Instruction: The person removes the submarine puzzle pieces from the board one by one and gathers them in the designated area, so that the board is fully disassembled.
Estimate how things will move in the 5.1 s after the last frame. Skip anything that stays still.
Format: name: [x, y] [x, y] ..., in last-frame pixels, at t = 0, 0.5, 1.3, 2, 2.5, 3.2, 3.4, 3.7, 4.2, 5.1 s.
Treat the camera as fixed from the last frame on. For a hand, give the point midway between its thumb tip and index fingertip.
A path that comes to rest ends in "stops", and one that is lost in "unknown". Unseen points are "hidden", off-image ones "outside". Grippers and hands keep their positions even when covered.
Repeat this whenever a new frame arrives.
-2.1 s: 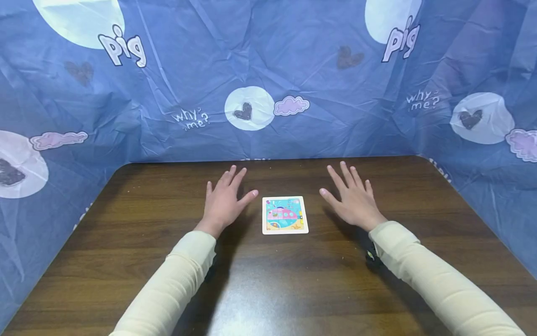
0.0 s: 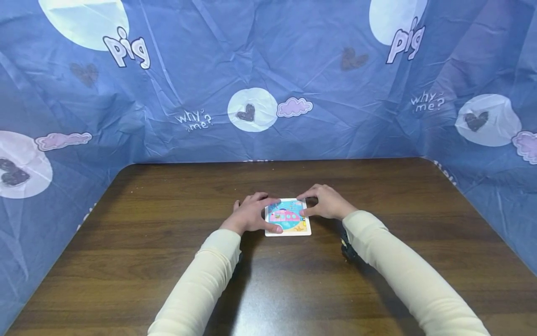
light blue corner puzzle piece: [298, 205] [298, 205] [299, 204] [309, 197] [321, 198] [327, 199] stops
right hand: [295, 205] [295, 205] [297, 205] [307, 196] [317, 196] [323, 197] [323, 198] [325, 199] [324, 197] [303, 203]

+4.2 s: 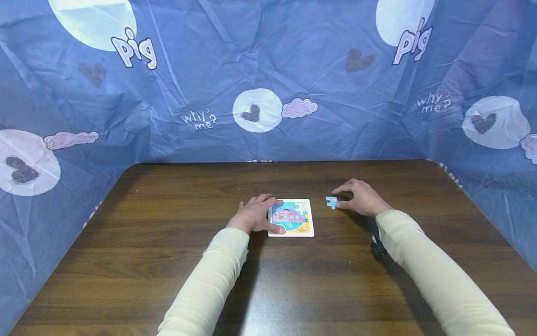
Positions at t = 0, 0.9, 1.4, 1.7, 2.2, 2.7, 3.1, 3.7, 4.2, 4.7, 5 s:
pink and blue submarine tail puzzle piece: [301, 217] [301, 217] [301, 217] [303, 216] [302, 214] [302, 215] [303, 217] [303, 220] [305, 216] [316, 207] [324, 204]
right hand: [328, 198] [307, 204] [300, 213] [300, 215] [302, 215] [302, 210] [302, 218] [302, 221] [305, 216] [315, 207] [324, 204]

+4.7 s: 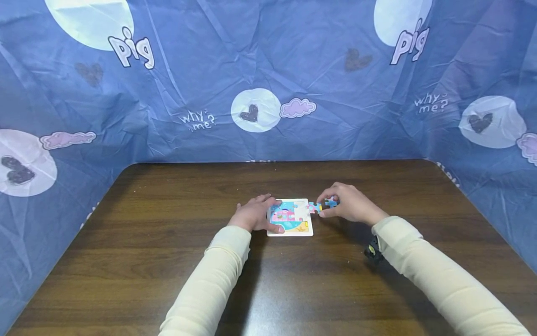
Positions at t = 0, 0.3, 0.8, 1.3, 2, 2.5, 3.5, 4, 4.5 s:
pink and blue submarine tail puzzle piece: [315, 207] [323, 204] [338, 197] [347, 197] [351, 201] stops
right hand: [314, 207] [323, 204] [335, 197] [344, 197] [348, 201] [349, 201] [347, 200] [349, 199] [340, 200]

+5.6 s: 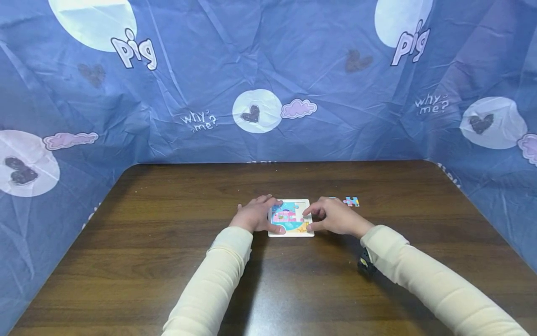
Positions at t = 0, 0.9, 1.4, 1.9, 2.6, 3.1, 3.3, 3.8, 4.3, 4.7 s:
yellow corner puzzle piece: [303, 228] [305, 223] [305, 225] [305, 223] [307, 223] [316, 213] [324, 207] [350, 197] [369, 196] [373, 199]
right hand: [301, 220] [299, 223] [302, 224] [305, 222] [305, 222] [314, 212] [321, 207] [346, 198] [364, 197] [368, 200]

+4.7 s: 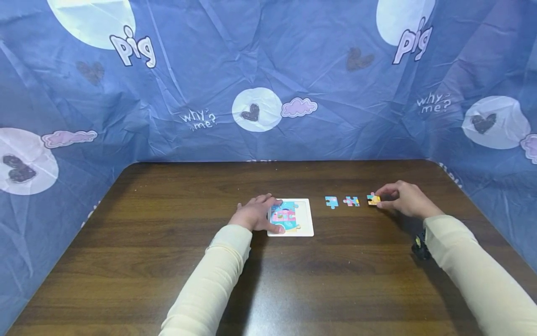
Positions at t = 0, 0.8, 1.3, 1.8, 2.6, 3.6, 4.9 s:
right hand: [368, 199] [368, 201] [364, 197] [350, 193] [315, 197] [291, 205] [293, 209]

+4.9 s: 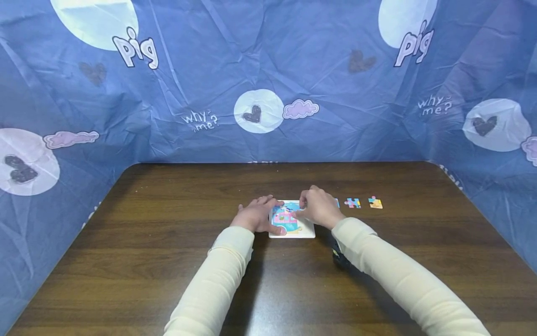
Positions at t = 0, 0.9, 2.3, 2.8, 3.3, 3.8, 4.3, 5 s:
blue edge puzzle piece: [293, 207] [294, 209] [295, 210] [309, 203] [332, 211] [337, 218] stops
right hand: [294, 210] [295, 210] [294, 210] [308, 205] [329, 211] [333, 218] stops

